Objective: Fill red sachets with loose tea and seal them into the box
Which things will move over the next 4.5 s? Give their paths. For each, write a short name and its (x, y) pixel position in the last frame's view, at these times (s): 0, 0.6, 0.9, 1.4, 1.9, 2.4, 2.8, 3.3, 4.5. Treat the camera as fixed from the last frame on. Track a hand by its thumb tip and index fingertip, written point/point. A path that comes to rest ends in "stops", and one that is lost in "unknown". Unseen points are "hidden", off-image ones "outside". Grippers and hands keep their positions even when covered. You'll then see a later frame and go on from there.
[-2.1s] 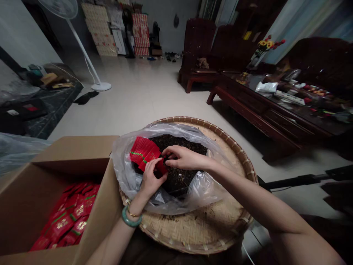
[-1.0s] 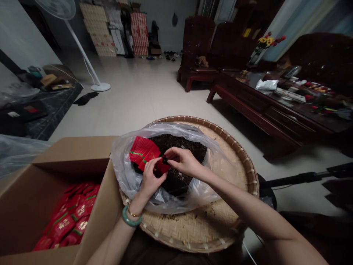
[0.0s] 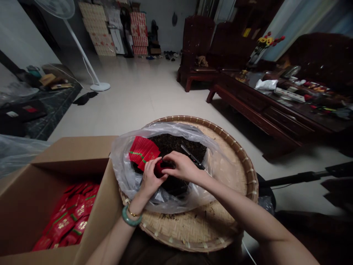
red tea sachet: (162, 169) (168, 163) (168, 168) (165, 176) (159, 170) (161, 172) (163, 177) (166, 174) (169, 173)
black corded heat sealer: (192, 157) (192, 157) (192, 157) (192, 157) (191, 156) (190, 154) (177, 166) (179, 162) (181, 159)
left hand: (167, 172)/(162, 159) (168, 173)/(165, 165) (170, 175)/(167, 166) (166, 169)/(167, 167) (161, 164)/(159, 161) (167, 172)/(163, 164) (171, 176)/(168, 168) (172, 180)/(170, 171) (172, 180)/(171, 172)
right hand: (164, 169)/(163, 163) (172, 155)/(173, 157) (170, 157)/(171, 160) (165, 165)/(167, 167) (180, 160)/(181, 154) (188, 159)/(187, 151) (178, 173)/(175, 164) (180, 169)/(176, 161) (180, 165)/(177, 158)

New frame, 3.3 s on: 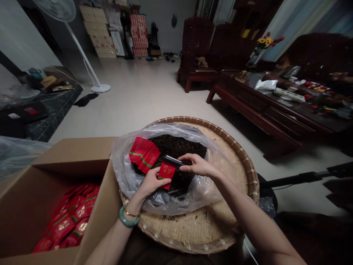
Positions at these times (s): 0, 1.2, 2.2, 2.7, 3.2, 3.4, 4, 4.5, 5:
red tea sachet: (166, 175) (168, 174) (170, 170) (169, 174) (175, 164) (170, 161) hidden hidden hidden
red tea sachet: hidden hidden hidden hidden hidden hidden (149, 161) (166, 153) (167, 163)
black corded heat sealer: (179, 163) (180, 159) (192, 153) (196, 159) stops
left hand: (172, 181)/(170, 172) (172, 181)/(170, 173) (171, 180)/(169, 173) (172, 182)/(170, 175) (171, 179)/(169, 171) (172, 180)/(170, 172) (172, 180)/(169, 176) (167, 170)/(163, 166) (168, 170)/(169, 171)
right hand: (180, 169)/(176, 162) (180, 166)/(177, 159) (191, 158)/(192, 148) (171, 159)/(173, 163) (183, 158)/(187, 161) (174, 154)/(177, 158) (154, 163)/(156, 150) (173, 152)/(175, 150) (177, 158)/(172, 148)

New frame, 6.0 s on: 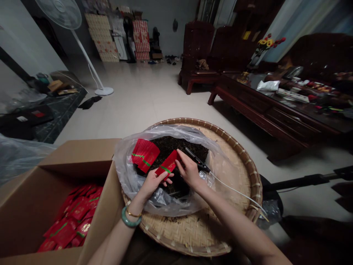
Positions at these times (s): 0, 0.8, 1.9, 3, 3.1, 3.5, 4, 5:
red tea sachet: (168, 165) (171, 165) (173, 167) (158, 167) (158, 167) (156, 166) (155, 167) (161, 171)
left hand: (169, 172)/(170, 170) (170, 172)/(171, 172) (167, 169)/(168, 165) (161, 168)/(157, 160) (161, 168)/(156, 160) (161, 168)/(153, 157) (160, 167)/(151, 157) (156, 163)/(157, 163)
right hand: (178, 161)/(175, 150) (177, 159)/(180, 163) (180, 162)/(175, 164) (165, 178)/(164, 160) (164, 179)/(163, 166) (173, 181)/(166, 169) (174, 174)/(170, 170) (181, 158)/(174, 157)

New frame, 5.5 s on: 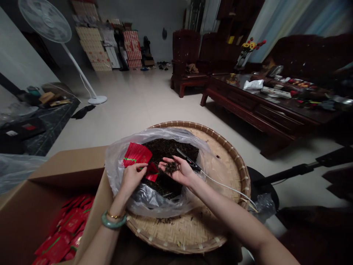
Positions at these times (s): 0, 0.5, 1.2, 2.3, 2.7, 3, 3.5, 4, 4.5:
red tea sachet: (152, 172) (152, 173) (159, 168) (166, 170) (167, 172) (166, 173) (165, 173) (165, 171) (158, 167)
handful of loose tea leaves: (172, 168) (174, 172) (175, 173) (171, 159) (169, 161) (168, 161) hidden hidden hidden
left hand: (145, 167)/(147, 165) (144, 168)/(149, 165) (154, 168)/(160, 160) (165, 164)/(167, 152) (165, 167)/(169, 154) (164, 167)/(168, 154) (161, 167)/(164, 154) (160, 165)/(160, 153) (153, 162)/(152, 150)
right hand: (173, 158)/(165, 159) (175, 164)/(168, 163) (175, 165)/(170, 165) (172, 163)/(169, 164) (174, 169)/(169, 165) (170, 169)/(168, 160) (172, 173)/(166, 170) (168, 165)/(163, 161) (173, 166)/(169, 165)

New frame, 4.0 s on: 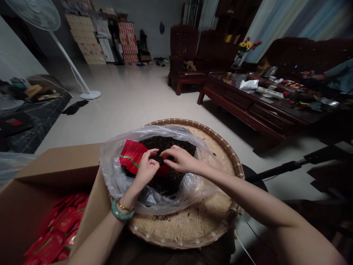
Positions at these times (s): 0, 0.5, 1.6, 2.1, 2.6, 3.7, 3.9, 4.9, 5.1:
red tea sachet: (163, 169) (156, 164) (154, 164) (153, 164) (155, 168) (156, 168) (156, 169) (159, 168) (158, 163)
left hand: (157, 163)/(158, 151) (151, 160)/(150, 147) (148, 160)/(147, 147) (145, 160)/(144, 148) (149, 163)/(150, 150) (149, 163)/(150, 151) (150, 163)/(152, 151) (154, 162)/(152, 151) (160, 166)/(156, 149)
right hand: (166, 163)/(160, 159) (171, 164)/(166, 163) (169, 170)/(166, 168) (168, 169)/(165, 167) (169, 161)/(170, 159) (169, 166)/(168, 163) (159, 174)/(156, 164) (160, 168)/(161, 166) (165, 162)/(162, 164)

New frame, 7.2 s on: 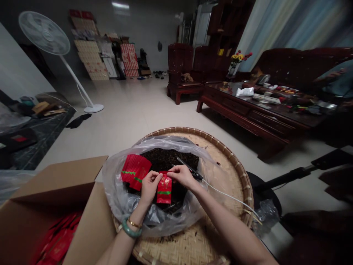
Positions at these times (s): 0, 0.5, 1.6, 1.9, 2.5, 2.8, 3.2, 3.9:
black corded heat sealer: (191, 170) (191, 170) (186, 166) (180, 171) (174, 174) (179, 170) (175, 174) (175, 170)
left hand: (162, 175)/(160, 177) (163, 176)/(161, 177) (170, 180)/(168, 178) (171, 183)/(170, 180) (173, 184)/(171, 183) (172, 184)/(170, 182) (171, 183)/(170, 181) (161, 172)/(170, 179)
right hand: (165, 174)/(168, 175) (165, 176)/(167, 176) (184, 172)/(184, 161) (178, 177)/(174, 167) (173, 179)/(168, 173) (175, 175)/(173, 169) (174, 178)/(171, 172) (173, 174)/(172, 169)

